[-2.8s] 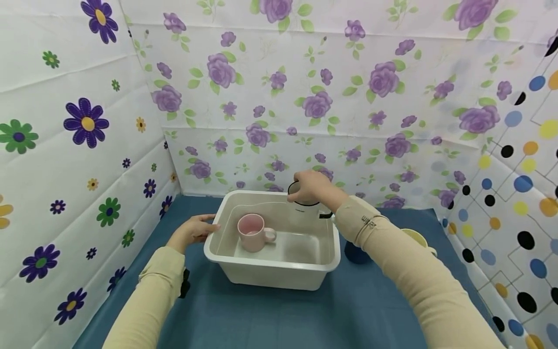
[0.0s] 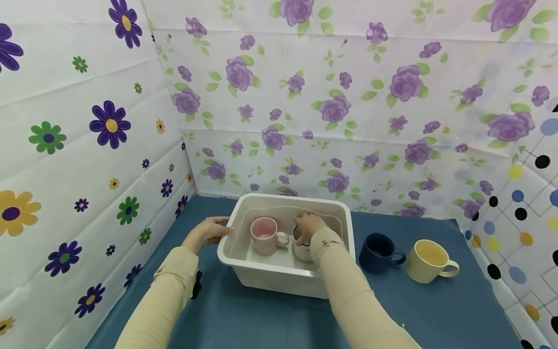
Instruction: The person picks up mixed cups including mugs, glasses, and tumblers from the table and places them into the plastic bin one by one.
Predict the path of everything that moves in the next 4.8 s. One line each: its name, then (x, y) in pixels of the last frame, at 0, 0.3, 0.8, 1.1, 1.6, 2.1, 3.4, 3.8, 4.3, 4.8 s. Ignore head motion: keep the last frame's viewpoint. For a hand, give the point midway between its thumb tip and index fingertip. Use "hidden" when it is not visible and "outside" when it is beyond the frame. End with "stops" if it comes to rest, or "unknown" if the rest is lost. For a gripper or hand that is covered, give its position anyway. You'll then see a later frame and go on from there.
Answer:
right hand: (293, 230) (292, 231) (295, 233) (295, 228) (292, 221) (299, 223) (310, 234) (326, 244) (348, 252) (372, 253)

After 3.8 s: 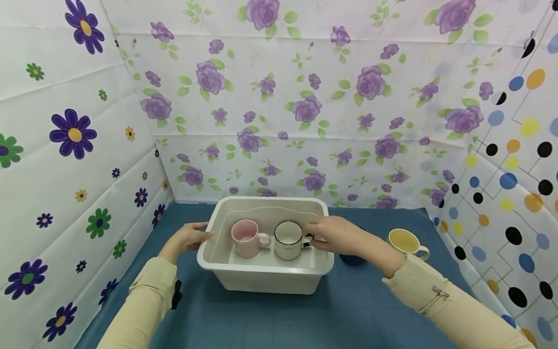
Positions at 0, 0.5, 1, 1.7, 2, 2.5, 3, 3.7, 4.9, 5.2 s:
right hand: (303, 240) (324, 246) (347, 246) (364, 242) (370, 241) (379, 239) (383, 237) (388, 237) stops

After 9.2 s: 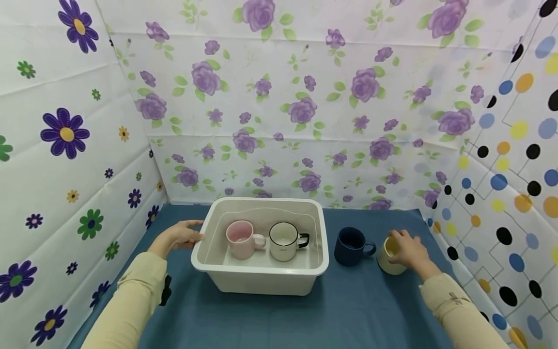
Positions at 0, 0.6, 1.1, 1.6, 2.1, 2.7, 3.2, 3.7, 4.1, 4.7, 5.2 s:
yellow mug: (392, 255) (394, 253) (394, 243) (393, 235) (390, 228) (378, 225) (364, 224) (353, 224) (343, 224) (322, 226) (309, 228)
right hand: (383, 245) (384, 241) (384, 230) (386, 223) (379, 216) (366, 213) (354, 210) (342, 210) (330, 211) (308, 212) (293, 214)

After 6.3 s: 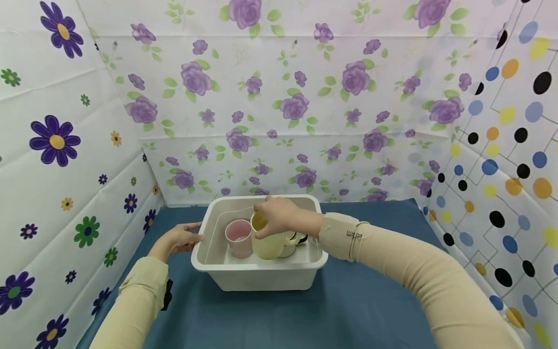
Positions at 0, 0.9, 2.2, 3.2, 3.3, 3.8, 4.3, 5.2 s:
yellow mug: (268, 236) (250, 244) (239, 255) stops
right hand: (254, 223) (236, 234) (229, 250) (231, 254) (230, 254) (230, 252) (229, 251) (237, 255)

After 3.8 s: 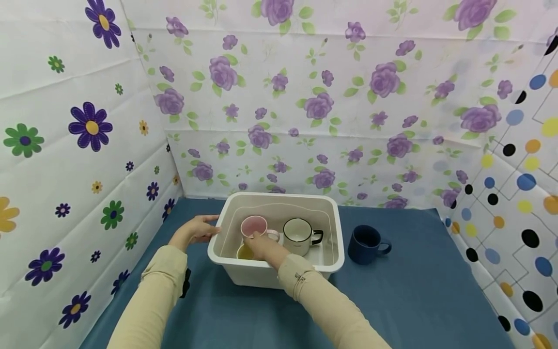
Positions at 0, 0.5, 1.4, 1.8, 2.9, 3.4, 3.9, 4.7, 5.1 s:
right hand: (245, 248) (245, 247) (252, 251) (257, 248) (279, 245) (294, 250) (313, 246) (344, 244) (356, 238)

